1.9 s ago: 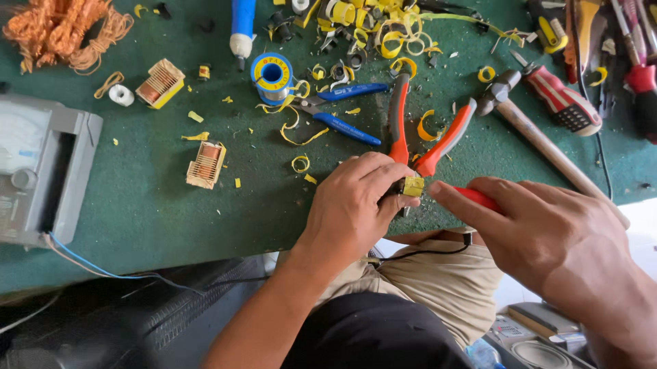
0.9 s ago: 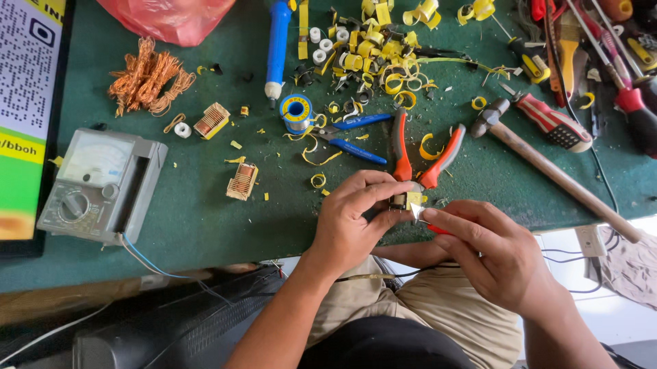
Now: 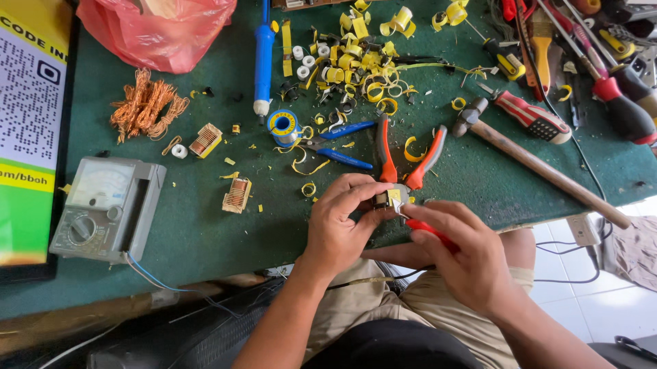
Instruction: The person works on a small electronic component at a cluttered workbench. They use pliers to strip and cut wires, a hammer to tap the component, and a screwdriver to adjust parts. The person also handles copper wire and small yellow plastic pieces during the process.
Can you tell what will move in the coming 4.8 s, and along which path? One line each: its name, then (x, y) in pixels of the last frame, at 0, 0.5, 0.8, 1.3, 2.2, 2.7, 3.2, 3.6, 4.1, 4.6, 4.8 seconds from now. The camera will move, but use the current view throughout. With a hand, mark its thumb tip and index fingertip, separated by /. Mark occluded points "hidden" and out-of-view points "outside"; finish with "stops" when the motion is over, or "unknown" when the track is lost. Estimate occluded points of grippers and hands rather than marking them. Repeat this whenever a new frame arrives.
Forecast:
small yellow-taped transformer: (388, 200) (393, 207) (395, 207) (379, 200) (351, 185) (339, 157) (341, 135) (314, 127) (346, 150) (379, 167) (373, 174)
red utility knife: (431, 233) (431, 239) (442, 246) (425, 238) (411, 196) (413, 191) (411, 180) (433, 147) (436, 159) (435, 192) (431, 193)
narrow yellow tape strip: hidden hidden hidden (384, 197) (365, 171) (366, 157) (363, 147) stops
left hand: (390, 207)/(392, 185) (400, 216)/(398, 194) (398, 216)/(399, 194) (394, 212)/(382, 188) (340, 193)/(351, 167) (320, 156)/(339, 134) (329, 137)/(333, 121) (302, 126)/(308, 114) (348, 166)/(338, 138) (380, 185)/(367, 158) (374, 190)/(360, 166)
right hand: (421, 233)/(407, 210) (427, 233)/(402, 201) (435, 227)/(407, 193) (418, 233)/(396, 199) (404, 199)/(388, 164) (406, 201)/(389, 163) (408, 183)/(380, 162) (429, 153)/(400, 123) (424, 167)/(415, 147) (420, 201)/(408, 181) (420, 202)/(405, 182)

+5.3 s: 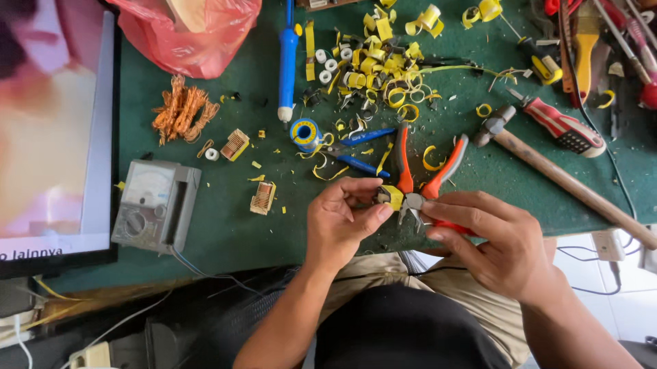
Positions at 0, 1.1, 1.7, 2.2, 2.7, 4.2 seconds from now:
small yellow-taped transformer: (389, 197) (390, 201) (389, 205) (398, 209) (389, 193) (380, 127)
red utility knife: (452, 224) (445, 224) (447, 218) (462, 207) (425, 198) (424, 120)
left hand: (389, 211)/(379, 188) (388, 211)/(381, 192) (387, 215)/(380, 199) (397, 220)/(391, 197) (391, 206)/(382, 180) (362, 133)/(361, 113)
right hand: (433, 238)/(427, 213) (422, 237)/(416, 212) (416, 233)/(411, 202) (441, 223)/(433, 181) (425, 199)/(405, 186) (394, 117)/(389, 116)

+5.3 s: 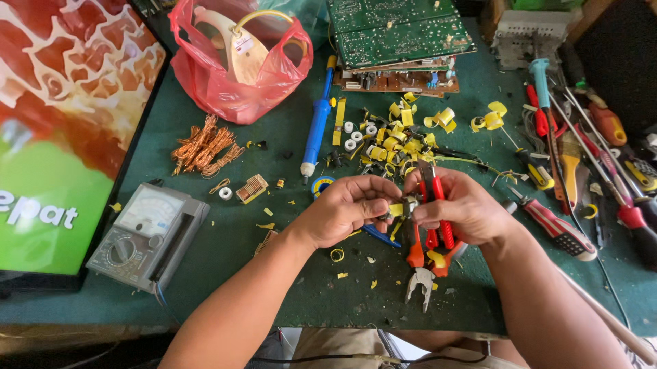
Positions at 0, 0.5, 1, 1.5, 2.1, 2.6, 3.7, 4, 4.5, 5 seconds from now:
small yellow-taped transformer: (408, 208) (442, 184) (406, 186) (394, 188) (396, 186) (399, 189) (415, 191) (402, 193) (429, 238) (427, 282)
red utility knife: (439, 205) (469, 189) (442, 192) (433, 193) (436, 193) (439, 198) (446, 199) (439, 197) (462, 177) (449, 179)
wooden-handled hammer: (580, 290) (580, 290) (580, 290) (580, 290) (580, 290) (580, 290) (580, 290) (580, 290) (580, 290) (541, 261)
wide yellow tape strip: (396, 210) (367, 170) (367, 208) stops
left hand: (387, 205)/(397, 191) (355, 171)/(359, 167) (386, 191)/(384, 175) (391, 199)/(388, 183) (390, 196)/(390, 167) (394, 202)/(391, 175) (380, 188)/(390, 166) (402, 207)/(396, 180) (427, 255)/(435, 228) (421, 297)/(432, 269)
right hand: (415, 216)/(409, 190) (452, 188)/(436, 168) (410, 204)/(409, 172) (395, 209)/(398, 180) (403, 196)/(403, 171) (410, 198)/(401, 183) (416, 203)/(405, 172) (402, 215)/(399, 180) (424, 192)/(423, 151) (528, 266)/(544, 246)

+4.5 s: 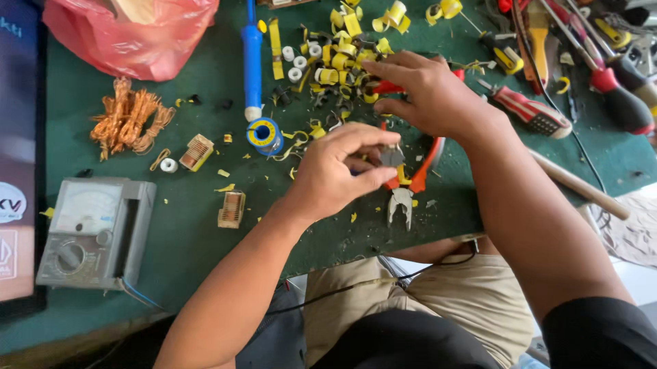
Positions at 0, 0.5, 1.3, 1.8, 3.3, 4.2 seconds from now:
small yellow-taped transformer: (390, 157) (399, 203) (393, 205) (392, 207) (398, 209) (411, 196)
red utility knife: (416, 82) (400, 85) stops
wooden-handled hammer: (560, 174) (508, 150) (453, 243) (455, 238) (497, 242) (454, 221)
left hand: (391, 175)/(394, 145) (397, 219)/(401, 189) (389, 216)/(392, 204) (392, 223)/(392, 203) (396, 225)/(395, 205) (404, 211)/(416, 185)
right hand: (377, 109)/(366, 60) (498, 159)/(510, 134) (457, 255)/(456, 231) (457, 248)/(456, 223) (485, 250)/(501, 231) (432, 202)/(426, 179)

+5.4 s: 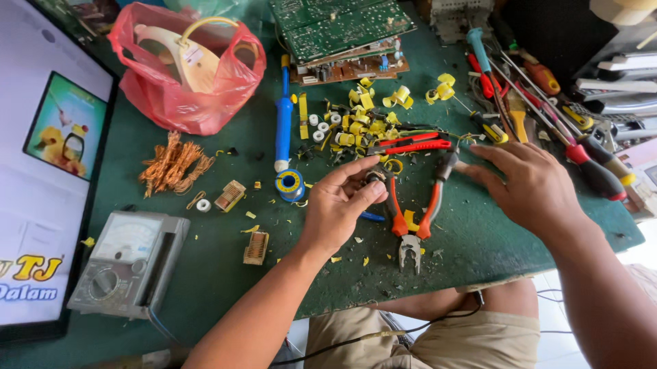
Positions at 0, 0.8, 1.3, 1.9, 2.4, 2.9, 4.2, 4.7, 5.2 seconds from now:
small yellow-taped transformer: (374, 179) (323, 153) (328, 157) (341, 164) (344, 170) (338, 166) (346, 168) stops
blue-handled flush cutters: (368, 213) (339, 193) (395, 154) (379, 166) (383, 173) (401, 150) (382, 159) (385, 161) (386, 169)
left hand: (378, 189)/(376, 161) (330, 155)/(318, 130) (336, 166)/(328, 138) (348, 172)/(341, 150) (352, 179)/(346, 154) (346, 177)/(343, 149) (351, 179)/(347, 156) stops
right hand: (468, 173)/(470, 154) (348, 208)/(344, 193) (402, 141)/(380, 152) (373, 182)/(374, 176) (378, 181)/(399, 190) (393, 161)/(406, 172) (374, 173)/(382, 168) (374, 174)/(383, 169) (374, 176)/(380, 182)

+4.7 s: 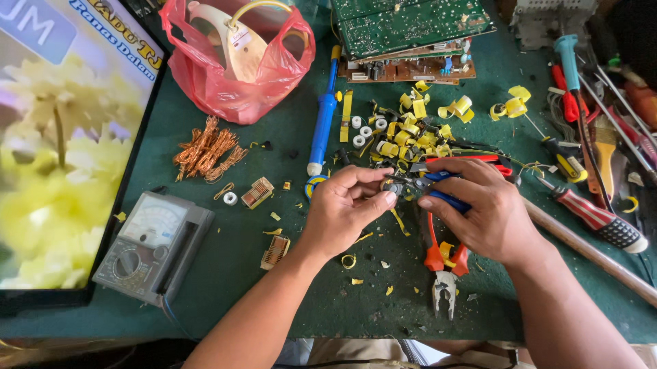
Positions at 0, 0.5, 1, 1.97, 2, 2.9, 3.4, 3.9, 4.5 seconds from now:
blue-handled flush cutters: (436, 190) (435, 198) (425, 197) (428, 193) (427, 194) (435, 190) (443, 187) (438, 190) (434, 191)
right hand: (419, 199)/(432, 194) (419, 202)/(424, 207) (417, 199)/(428, 215) (414, 200)/(430, 212) (414, 200)/(430, 212) (427, 194)/(447, 211) (427, 191)/(439, 195) stops

